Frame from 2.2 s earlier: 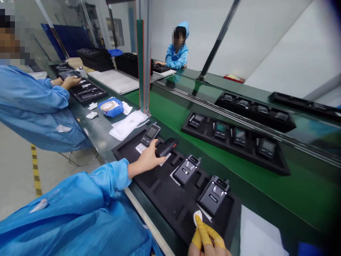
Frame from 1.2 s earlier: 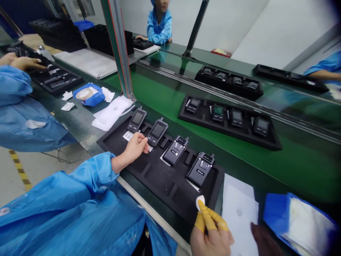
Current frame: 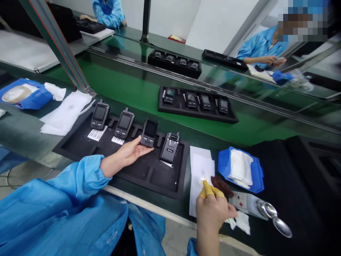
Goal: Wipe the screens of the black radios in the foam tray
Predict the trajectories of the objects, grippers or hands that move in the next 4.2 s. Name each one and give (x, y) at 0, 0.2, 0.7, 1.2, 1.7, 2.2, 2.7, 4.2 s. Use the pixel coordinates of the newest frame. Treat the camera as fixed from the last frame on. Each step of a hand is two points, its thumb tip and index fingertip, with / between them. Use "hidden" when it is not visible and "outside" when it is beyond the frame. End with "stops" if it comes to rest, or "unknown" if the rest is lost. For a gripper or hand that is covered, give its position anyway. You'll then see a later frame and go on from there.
black handheld radio: (169, 148) (169, 148) (169, 147) (167, 140) (171, 142) (173, 140) stops
small white wipe: hidden (206, 210) (206, 210) (206, 210) (206, 210) (206, 210) (212, 210) (288, 213)
left hand: (141, 136)/(148, 140) (140, 137)/(143, 140) (139, 146)/(142, 135) (137, 146)/(140, 134) (136, 155)/(140, 151) (139, 156)/(141, 152) (138, 156)/(140, 151) (142, 161)/(144, 158)
right hand: (205, 191)/(203, 190) (204, 185)/(204, 179) (159, 157)/(181, 149) (178, 146)/(170, 148) (172, 153)/(172, 151) (173, 157)/(182, 150) (212, 204)/(217, 206) (296, 223)/(291, 212)

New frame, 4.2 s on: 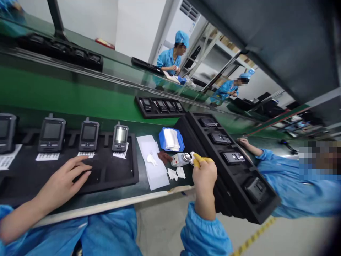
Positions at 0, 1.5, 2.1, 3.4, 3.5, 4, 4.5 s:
small white wipe: (192, 156) (113, 142) (120, 141) (116, 150) (118, 153) (122, 147) (122, 151)
left hand: (89, 171)/(92, 168) (128, 181)/(123, 160) (127, 180)/(124, 160) (125, 178)/(121, 162) stops
right hand: (198, 161)/(197, 157) (130, 148)/(124, 152) (138, 149)/(131, 152) (134, 158)/(126, 161) (137, 161)/(129, 162) (138, 155)/(130, 155) (139, 160)/(132, 162)

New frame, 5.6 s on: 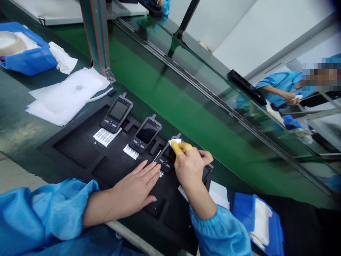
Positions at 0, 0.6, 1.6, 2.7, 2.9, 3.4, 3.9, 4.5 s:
small white wipe: (175, 142) (170, 156) (179, 144) (177, 145) (179, 141) (167, 158) (149, 139) (139, 141)
left hand: (157, 197)/(161, 177) (158, 196)/(161, 176) (157, 196)/(162, 176) (156, 195)/(162, 176) (156, 195)/(161, 176) (149, 191)/(153, 172) (133, 175)/(136, 158) (133, 175)/(135, 157)
right hand: (182, 157)/(174, 157) (178, 164)/(170, 163) (188, 158)/(180, 155) (184, 161)/(176, 158) (185, 154)/(179, 156) (178, 174)/(167, 165) (154, 151)/(146, 148) (144, 150)/(137, 148)

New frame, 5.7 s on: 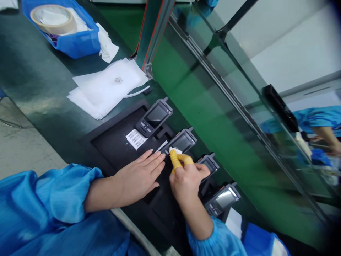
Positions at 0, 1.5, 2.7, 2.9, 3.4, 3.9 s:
small white wipe: (175, 151) (158, 108) (160, 122) (146, 138) (154, 113) (138, 134)
left hand: (160, 182)/(164, 164) (142, 158)/(144, 142) (142, 156)/(145, 142) (129, 148)/(141, 137) (115, 146)/(127, 132) (116, 142)/(127, 130)
right hand: (181, 168)/(171, 157) (167, 120)/(161, 125) (168, 134)/(160, 127) (151, 150)/(144, 151) (161, 126)/(155, 127) (147, 143)/(139, 142)

